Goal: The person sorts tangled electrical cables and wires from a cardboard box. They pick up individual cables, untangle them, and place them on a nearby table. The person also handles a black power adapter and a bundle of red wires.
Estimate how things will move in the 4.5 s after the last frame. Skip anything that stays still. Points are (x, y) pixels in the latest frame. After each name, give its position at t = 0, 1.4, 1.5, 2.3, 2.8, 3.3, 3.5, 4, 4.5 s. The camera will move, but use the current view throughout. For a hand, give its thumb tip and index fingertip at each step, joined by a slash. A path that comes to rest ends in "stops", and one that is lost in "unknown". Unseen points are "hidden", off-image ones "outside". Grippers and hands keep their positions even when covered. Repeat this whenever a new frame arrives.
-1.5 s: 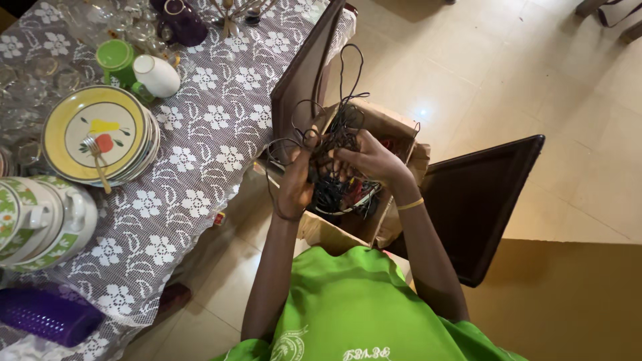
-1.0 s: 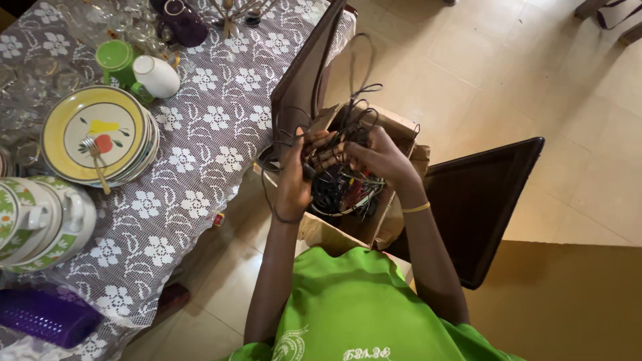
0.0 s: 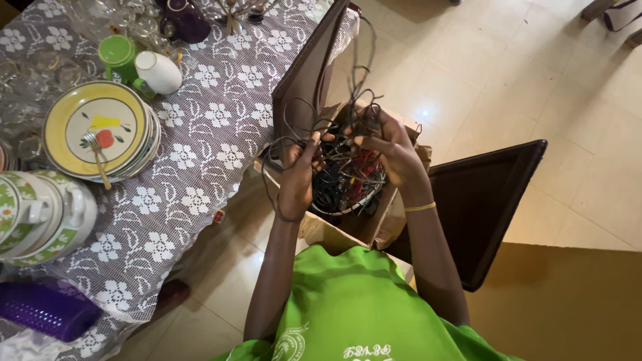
tangled black cable: (349, 128) (389, 128) (393, 129) (413, 116) (433, 121) (448, 135) (447, 138) stops
left hand: (315, 137)/(329, 141) (322, 146)/(340, 148) (317, 144)/(335, 148) (347, 176)/(349, 167) (343, 182)/(342, 176) (337, 175)/(333, 172) (335, 174)/(333, 169) (334, 166)/(335, 163) (322, 157)/(325, 160)
right hand: (359, 138)/(356, 116) (382, 118)/(373, 122) (384, 118)/(374, 120) (413, 100)/(399, 103) (444, 109)/(427, 112) (465, 121)/(447, 121) (461, 124)/(444, 124) (454, 125)/(438, 127) (450, 125)/(436, 126)

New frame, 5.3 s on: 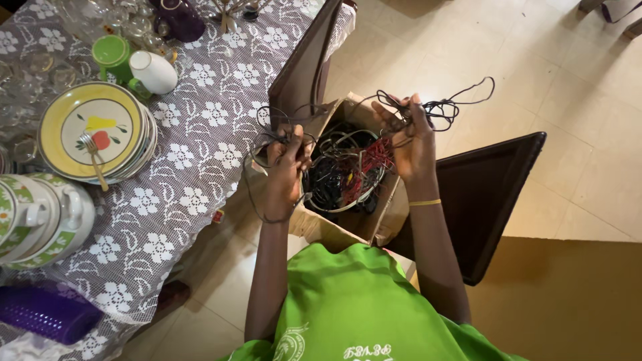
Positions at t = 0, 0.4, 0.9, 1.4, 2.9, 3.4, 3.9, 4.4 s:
tangled black cable: (411, 116) (360, 119) (347, 109) (327, 108) (249, 121) (248, 137) (267, 163) (325, 150)
left hand: (297, 130)/(298, 139) (329, 150)/(322, 143) (328, 140)/(316, 121) (321, 129)/(321, 117) (221, 116)/(238, 124) (237, 123)/(247, 125) (275, 141)/(288, 140) (335, 145)/(335, 126)
right hand: (418, 101)/(405, 107) (371, 104)/(354, 103) (341, 104)/(335, 98) (327, 105)/(319, 98) (328, 175)/(319, 169) (327, 171)/(329, 177) (349, 118)/(347, 134) (347, 105)/(326, 98)

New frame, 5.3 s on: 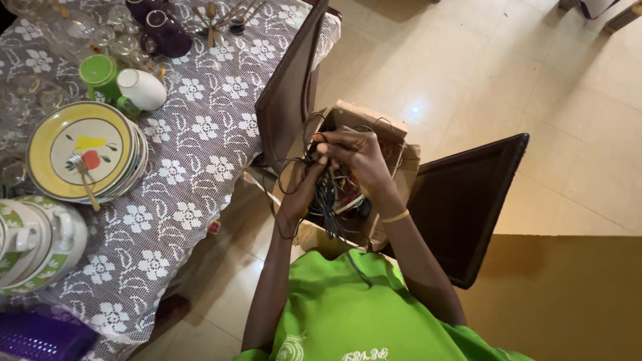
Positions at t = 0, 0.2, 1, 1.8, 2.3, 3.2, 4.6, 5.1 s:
tangled black cable: (319, 172) (312, 166) (268, 173) (257, 170) (251, 173) (273, 166) (275, 164) (263, 158)
left hand: (328, 159)/(335, 157) (317, 156)/(322, 154) (267, 152)/(270, 162) (249, 139)/(260, 151) (237, 149)/(249, 153) (264, 141)/(267, 147) (274, 144)/(278, 153) (252, 133)/(258, 139)
right hand: (323, 148)/(317, 136) (325, 143)/(321, 131) (427, 114)/(423, 122) (330, 173)/(328, 150) (389, 133)/(386, 134) (357, 158)/(357, 155) (373, 139)/(370, 132) (403, 139)/(401, 144)

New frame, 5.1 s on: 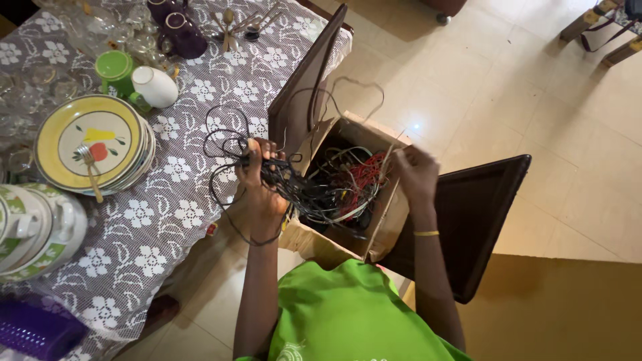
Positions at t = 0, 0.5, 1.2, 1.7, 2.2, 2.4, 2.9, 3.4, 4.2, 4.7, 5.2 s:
tangled black cable: (263, 167) (267, 168) (250, 171) (264, 182) (251, 188) (257, 193) (272, 178) (309, 171) (246, 192) (202, 210) (277, 210)
black power adapter: (315, 191) (317, 181) (348, 144) (346, 137) (342, 169) (344, 166) (349, 173) (333, 165) (254, 182) (208, 209) (265, 191)
left hand: (252, 143)/(258, 149) (250, 135)/(264, 152) (239, 145)/(248, 151) (272, 157)/(280, 163) (254, 164)/(263, 183) (270, 168)/(273, 181) (273, 146)/(288, 155) (335, 178)/(320, 157) (256, 181)/(263, 165) (197, 214)/(219, 186) (297, 194)/(295, 178)
right hand: (398, 153)/(395, 158) (313, 196)/(314, 161) (336, 161)/(340, 158) (338, 157)/(341, 154) (340, 181)/(349, 169) (344, 178)/(353, 164) (349, 184)/(359, 174) (336, 191)/(337, 162) (341, 176)/(342, 177) (340, 212)/(338, 205) (340, 168)/(333, 171)

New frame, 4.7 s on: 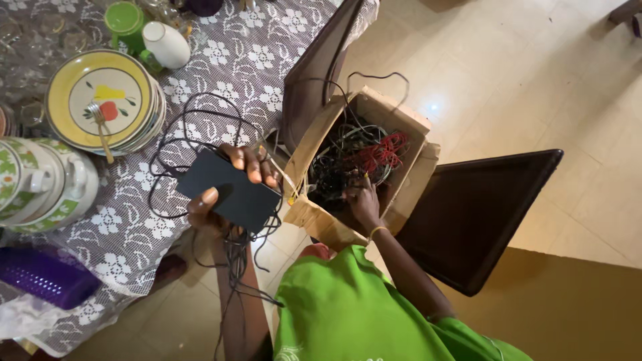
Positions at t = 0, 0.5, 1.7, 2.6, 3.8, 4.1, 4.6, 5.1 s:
tangled black cable: (221, 191) (292, 194) (283, 187) (270, 176) (297, 163) (300, 163) (285, 163) (213, 169)
black power adapter: (229, 191) (302, 181) (295, 172) (276, 155) (311, 158) (312, 160) (293, 150) (203, 157)
left hand: (216, 195)/(240, 166) (315, 180)/(314, 162) (281, 164)/(302, 156) (255, 147)/(278, 138) (306, 153)/(323, 151) (300, 156)/(324, 145) (263, 149)/(294, 132) (175, 162)/(208, 139)
right hand: (348, 198)/(346, 190) (358, 154)/(350, 157) (334, 181)/(330, 164) (411, 142)/(407, 144) (355, 133)/(355, 119) (351, 119)/(335, 116) (324, 181)/(328, 152) (380, 168)/(391, 154)

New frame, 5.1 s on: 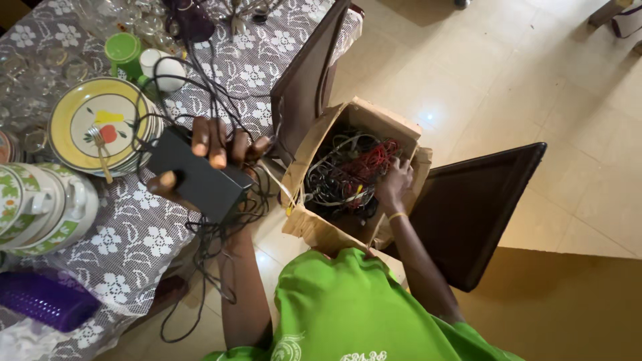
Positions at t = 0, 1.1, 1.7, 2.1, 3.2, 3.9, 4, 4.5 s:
tangled black cable: (209, 186) (208, 225) (186, 277) (157, 324) outside outside outside outside
black power adapter: (199, 174) (214, 227) (182, 264) (153, 306) outside outside outside outside
left hand: (173, 180)/(202, 158) (186, 224)/(209, 200) (160, 272)/(183, 235) (129, 316)/(154, 272) outside outside outside outside
right hand: (383, 175)/(393, 160) (320, 155)/(310, 149) (248, 239)/(220, 214) (271, 200)/(268, 200) outside outside outside outside

